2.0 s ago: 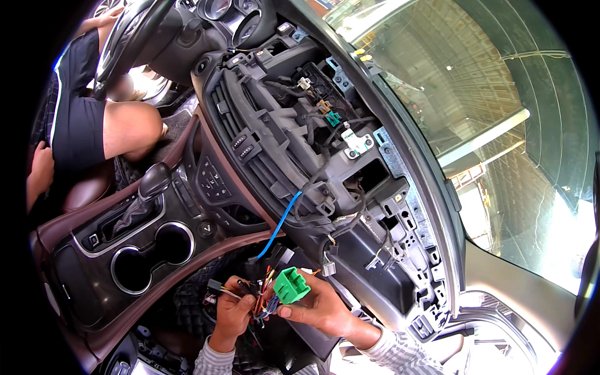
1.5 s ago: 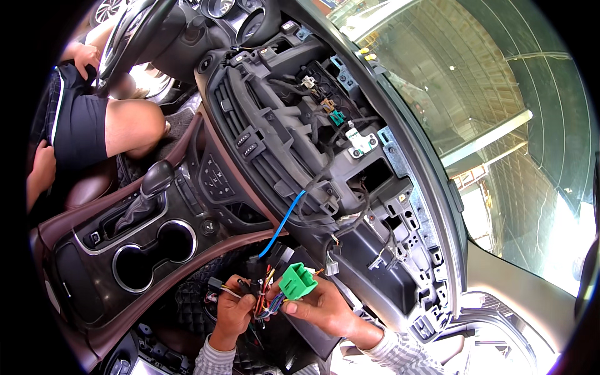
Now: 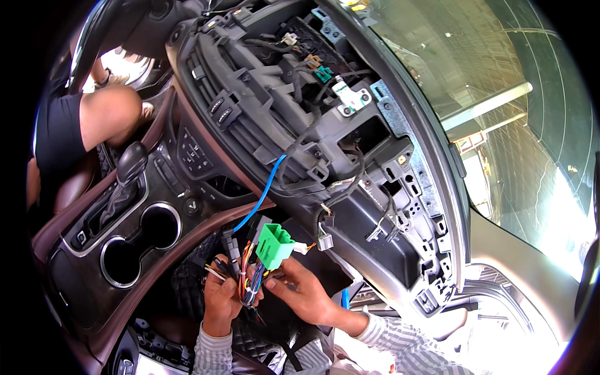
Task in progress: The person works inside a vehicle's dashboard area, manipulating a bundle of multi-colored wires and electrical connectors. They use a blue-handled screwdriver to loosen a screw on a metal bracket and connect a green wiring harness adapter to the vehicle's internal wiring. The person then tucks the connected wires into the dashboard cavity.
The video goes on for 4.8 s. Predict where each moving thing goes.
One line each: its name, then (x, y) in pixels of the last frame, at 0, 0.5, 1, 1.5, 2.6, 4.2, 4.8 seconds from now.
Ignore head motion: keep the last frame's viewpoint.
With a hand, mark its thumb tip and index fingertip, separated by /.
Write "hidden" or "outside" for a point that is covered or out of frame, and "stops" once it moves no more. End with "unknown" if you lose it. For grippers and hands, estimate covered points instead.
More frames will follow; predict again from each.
multi-colored wiring harness with green connector: (255, 270) (241, 266) (237, 244) (227, 249) (247, 247) stops
left hand: (228, 280)/(229, 268) (216, 269)/(224, 251) (212, 246)/(219, 232) (208, 248)/(219, 237) (310, 364)/(299, 356) (274, 366)/(264, 361) (230, 341)/(214, 337)
right hand: (267, 284)/(263, 262) (282, 294)/(279, 272) (357, 257)/(360, 241) (340, 251)/(346, 230) (319, 207)/(327, 177) (327, 231)/(337, 209) (315, 226)/(323, 197)

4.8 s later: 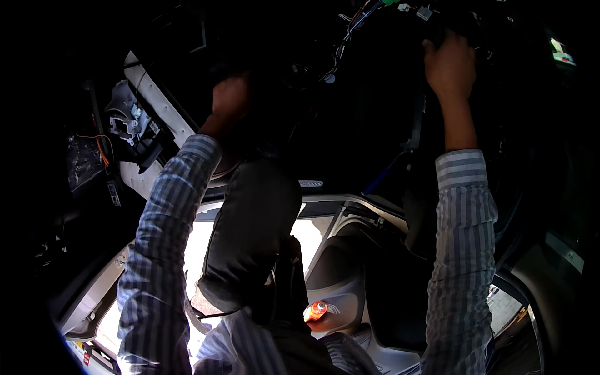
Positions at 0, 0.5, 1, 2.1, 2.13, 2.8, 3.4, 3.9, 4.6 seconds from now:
multi-colored wiring harness with green connector: (354, 26) (354, 26) (354, 26) (354, 26) (354, 26) (354, 26) (366, 28) (374, 28) outside
left hand: (261, 81)/(253, 73) (250, 70)/(239, 75) (251, 62)/(246, 72) (252, 57)/(248, 73) (252, 57)/(248, 73) (241, 72)/(233, 86) (348, 29)/(337, 27) (370, 28)/(370, 36) outside
right hand: (428, 41)/(448, 32) (431, 52)/(450, 38) (435, 60)/(455, 44) (529, 19)/(529, 22) (534, 22)/(533, 25) (536, 33)/(532, 32) (536, 28)/(532, 30) (533, 26)/(531, 29) outside

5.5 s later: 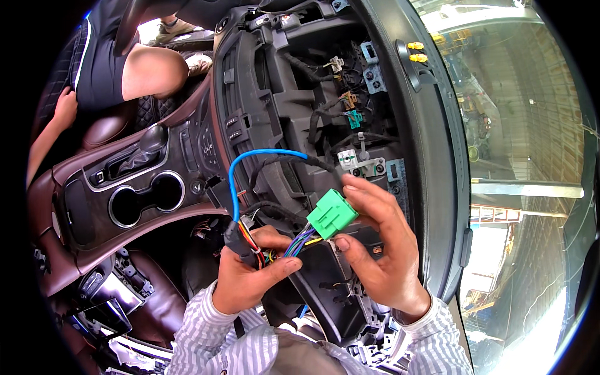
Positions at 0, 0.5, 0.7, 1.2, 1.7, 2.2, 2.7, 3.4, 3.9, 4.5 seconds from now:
multi-colored wiring harness with green connector: (292, 244) (292, 236) (293, 229) (294, 238) (291, 244) (293, 235) (290, 236) (284, 235) (281, 238) (281, 247)
left hand: (299, 266)/(293, 250) (300, 246)/(294, 234) (299, 239)/(295, 228) (308, 249)/(300, 230) (293, 259)/(283, 219) (308, 242)/(306, 225) (303, 229)/(303, 218) (282, 238)/(286, 227) (288, 245)/(290, 235) (283, 263)/(286, 250)
right hand: (339, 239)/(346, 192) (338, 244)/(342, 211) (337, 249)/(346, 212) (346, 240)/(364, 196) (349, 235)/(360, 188) (334, 253)/(338, 203) (327, 256)/(325, 214) (327, 245)/(330, 204) (329, 233)/(330, 205) (324, 227)/(315, 215)

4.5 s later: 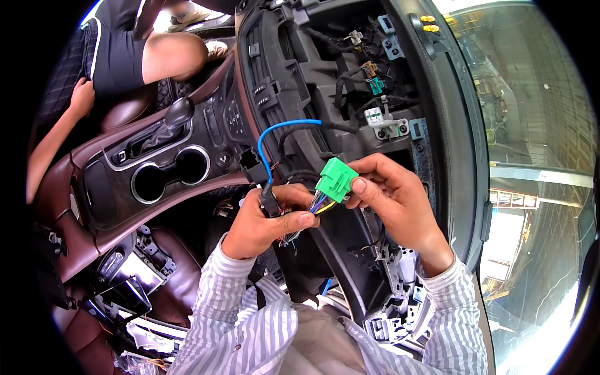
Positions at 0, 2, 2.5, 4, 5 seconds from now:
multi-colored wiring harness with green connector: (309, 204) (304, 189) (310, 194) (295, 214) (300, 219)
left hand: (311, 223)/(313, 213) (309, 199)/(313, 192) (317, 205)/(320, 197) (223, 196)/(256, 182) (230, 203)/(257, 191)
right hand: (351, 183)/(341, 175) (352, 194)/(350, 153) (347, 196)/(350, 152) (356, 208)/(363, 160) (356, 219)/(360, 169)

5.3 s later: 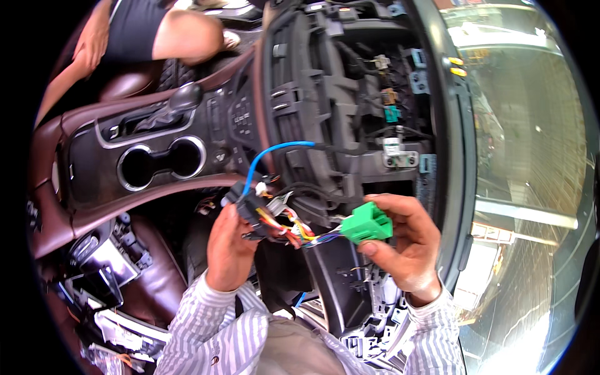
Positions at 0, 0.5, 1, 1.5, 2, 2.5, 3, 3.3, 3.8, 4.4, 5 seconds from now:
multi-colored wiring harness with green connector: (305, 235) (304, 247) (294, 257) (278, 305) (270, 309) (272, 309) (212, 253) (184, 209) (169, 182) (303, 223) (315, 235)
left hand: (228, 205)/(258, 200) (211, 202)/(247, 220) (204, 219)/(240, 213) (217, 238)/(256, 240) (208, 265)/(263, 250) (269, 324)/(278, 291) (191, 258)/(219, 247) (161, 211)/(201, 214) (153, 167)/(185, 167) (279, 224)/(305, 222) (292, 256)/(303, 223)
right hand: (360, 246)/(371, 199) (354, 261)/(361, 212) (352, 273)/(355, 221) (330, 349)/(302, 328) (334, 349)/(306, 325) (339, 343)/(322, 313) (331, 247)/(337, 197) (336, 217)/(335, 190) (341, 245)/(345, 237) (333, 268)/(324, 238) (301, 262)/(302, 243)

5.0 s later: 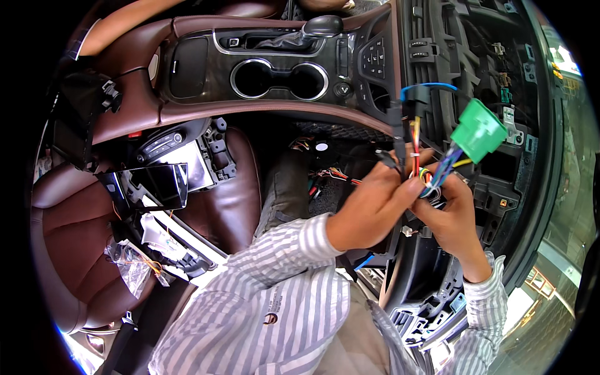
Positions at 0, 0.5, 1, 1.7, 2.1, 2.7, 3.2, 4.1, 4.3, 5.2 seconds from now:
multi-colored wiring harness with green connector: (433, 172) (454, 153) (488, 145) (522, 154) (515, 141) (540, 166) (488, 179) (413, 173) (410, 190) (423, 190)
left hand: (411, 183)/(424, 159) (267, 177)/(265, 166) (263, 175)/(263, 166) (262, 176)/(261, 166) (261, 174)/(261, 165) (261, 177)/(260, 167) (264, 170)/(265, 165) (394, 171)/(400, 165) (392, 177)/(392, 178) (386, 173)/(396, 172)
right hand: (411, 198)/(416, 179) (428, 169)/(431, 159) (467, 156)/(470, 146) (578, 203)/(572, 185) (564, 174)/(556, 150) (566, 209)/(565, 171) (465, 206)/(470, 179) (403, 208)/(416, 177) (413, 218)/(422, 190) (484, 212)/(487, 172)

